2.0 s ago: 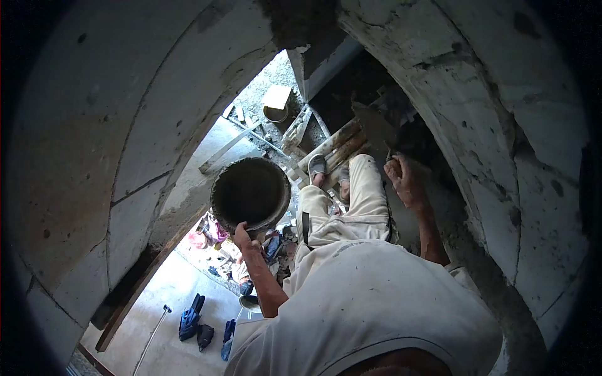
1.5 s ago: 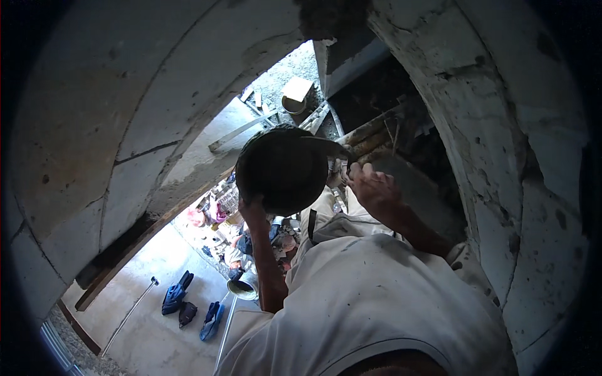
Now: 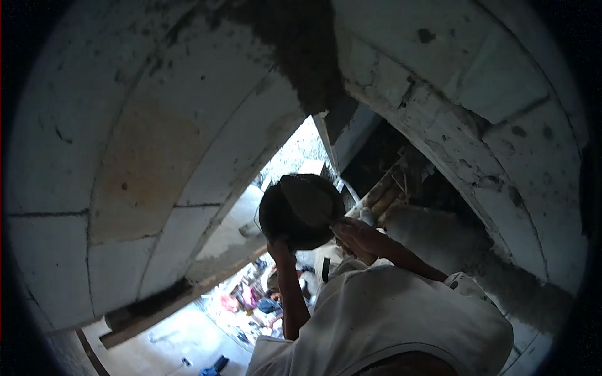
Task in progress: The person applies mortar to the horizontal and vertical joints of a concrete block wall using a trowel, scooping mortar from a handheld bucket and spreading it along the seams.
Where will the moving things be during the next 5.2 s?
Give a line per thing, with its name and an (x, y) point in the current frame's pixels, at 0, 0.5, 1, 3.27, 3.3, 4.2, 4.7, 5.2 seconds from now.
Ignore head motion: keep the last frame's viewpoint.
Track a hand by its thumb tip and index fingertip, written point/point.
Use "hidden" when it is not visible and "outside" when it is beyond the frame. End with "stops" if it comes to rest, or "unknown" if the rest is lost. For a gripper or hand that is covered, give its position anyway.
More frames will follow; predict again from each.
black mortar bucket: (299, 213) (299, 213) (301, 217) (295, 222) (296, 222) (320, 193) (291, 201) (278, 225)
wooden-handled trowel: (309, 202) (437, 172) (271, 35) (336, 219) (340, 222) (341, 199) (407, 166) (302, 131)
left hand: (283, 232)/(281, 228) (278, 230)/(272, 217) (273, 243)/(267, 231) (274, 235)/(270, 220) (274, 233)/(271, 219) (294, 203)/(290, 188) (276, 220)/(273, 203) (260, 241)/(255, 226)
right hand: (340, 223)/(335, 228) (408, 223)/(405, 210) (198, 130)/(234, 97) (338, 248)/(348, 237) (344, 252)/(353, 244) (358, 237)/(342, 240) (322, 201)/(334, 179) (319, 183)/(314, 178)

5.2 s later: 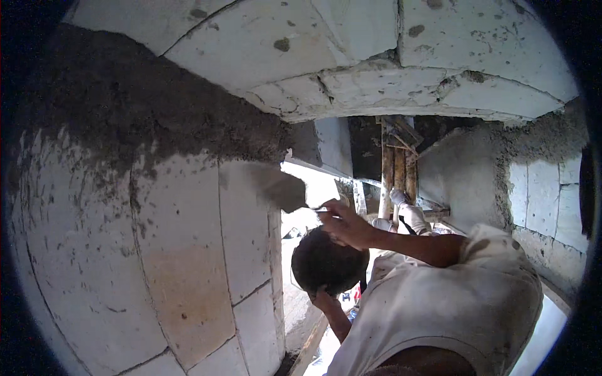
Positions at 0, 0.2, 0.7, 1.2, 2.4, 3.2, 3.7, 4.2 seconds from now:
black mortar bucket: (328, 262) (328, 268) (327, 280) (328, 272) (335, 225) (325, 228) (328, 229) (327, 239)
wooden-handled trowel: (278, 188) (328, 167) (301, 145) (249, 117) (356, 217) (418, 105) (30, 192) (360, 211)
left hand: (324, 284)/(312, 276) (320, 290)/(309, 283) (323, 302)/(317, 301) (327, 297)/(316, 292) (319, 246)/(305, 237) (313, 253)/(300, 244) (317, 274)/(301, 266) (315, 262)/(305, 253)
right hand: (322, 215)/(317, 213) (350, 182)/(343, 192) (302, 136)/(298, 145) (253, 119)/(247, 133) (382, 229)/(385, 230) (408, 207)/(410, 181) (120, 318)/(97, 269) (381, 233)/(382, 224)

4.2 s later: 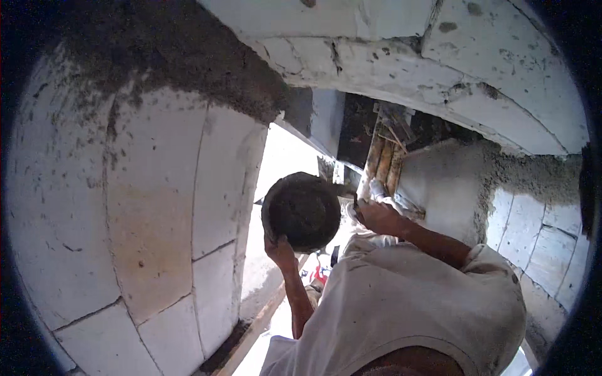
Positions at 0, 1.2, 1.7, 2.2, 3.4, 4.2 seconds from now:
black mortar bucket: (301, 212) (297, 213) (285, 236) (304, 202) (287, 205) (309, 195)
wooden-handled trowel: (340, 191) (367, 47) (269, 222) (318, 201) hidden (322, 194)
left hand: (285, 233)/(276, 222) (283, 234)/(273, 223) (281, 252)/(269, 243) (287, 226)/(277, 214) (281, 247)/(270, 239) (288, 212)/(281, 205)
right hand: (356, 217)/(358, 208) (330, 111)/(347, 105) (297, 238)/(282, 224) (338, 223)/(343, 216) (122, 367)/(87, 331) (334, 211)/(339, 212)

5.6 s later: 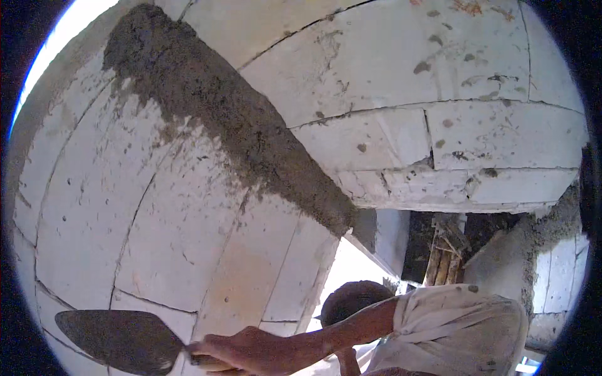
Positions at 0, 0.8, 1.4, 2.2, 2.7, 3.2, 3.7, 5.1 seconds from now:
black mortar bucket: (354, 300) (368, 298) (363, 289) (361, 307) (355, 314) (366, 294) (358, 295) (341, 330)
wooden-handled trowel: (127, 341) (373, 306) (368, 277) (140, 341) (380, 294) (372, 303) (420, 133) (271, 135)
left hand: (339, 329)/(331, 321) (349, 316)/(342, 307) (347, 303)/(338, 295) (346, 333)/(335, 325) (340, 329)/(332, 322) (351, 314)/(340, 304) (342, 315)/(335, 307) (330, 345)/(320, 338)
right hand: (221, 364)/(195, 343) (386, 308)/(386, 316) (400, 284)/(386, 297) (230, 368)/(209, 341) (396, 308)/(400, 300) (395, 314)/(394, 317) (424, 224)/(422, 211) (223, 100)/(217, 109)

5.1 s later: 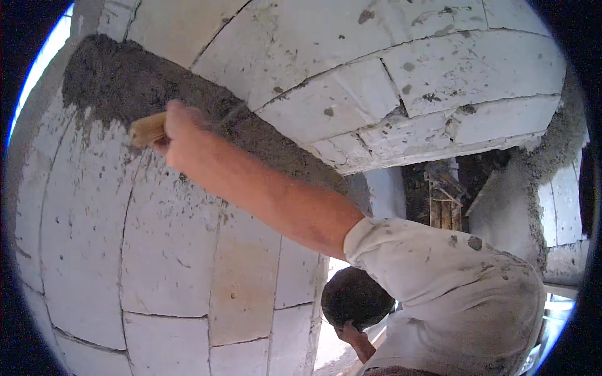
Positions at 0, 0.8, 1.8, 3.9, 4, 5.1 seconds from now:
black mortar bucket: (357, 298) (360, 299) (367, 280) (351, 269) (355, 263) (367, 259)
wooden-handled trowel: (229, 117) outside (383, 259) outside outside (373, 258)
left hand: (349, 316)/(338, 311) (351, 324)/(339, 320) (352, 294)/(343, 290) (349, 298)/(340, 295) (349, 299)/(340, 297) (356, 284)/(344, 278)

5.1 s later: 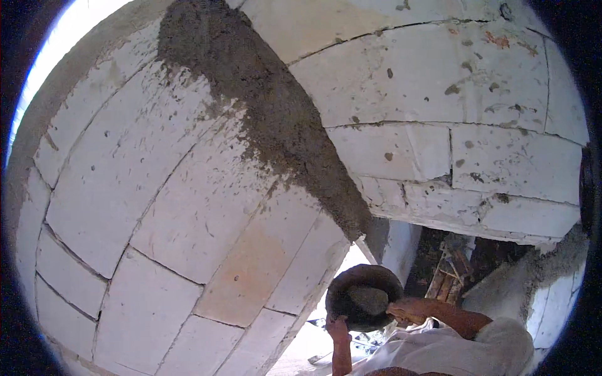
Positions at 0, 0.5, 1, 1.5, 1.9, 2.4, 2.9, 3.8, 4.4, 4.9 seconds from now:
black mortar bucket: (364, 298) (355, 300) (361, 307) (352, 315) (361, 305) (360, 294) (355, 309) (360, 296) (368, 287) (371, 287)
wooden-handled trowel: (370, 300) (435, 100) (152, 302) (374, 296) (366, 319) (362, 235) outside (377, 276) (375, 294) (382, 289)
left hand: (345, 316)/(337, 307) (338, 317)/(330, 309) (339, 328)/(333, 323) (334, 329)/(325, 321) (344, 314)/(336, 304) (344, 307)/(336, 299) (339, 321)/(333, 316) (343, 310)/(333, 296) (345, 301)/(336, 287) (349, 301)/(340, 286)
right hand: (387, 305)/(384, 313) (424, 206)/(427, 186) (222, 329)/(217, 316) (394, 312)/(402, 305) (379, 319)/(379, 331) (398, 263)/(379, 272) (350, 5)/outside (399, 301)/(400, 290) (396, 308)/(392, 297) (404, 307)/(400, 298)

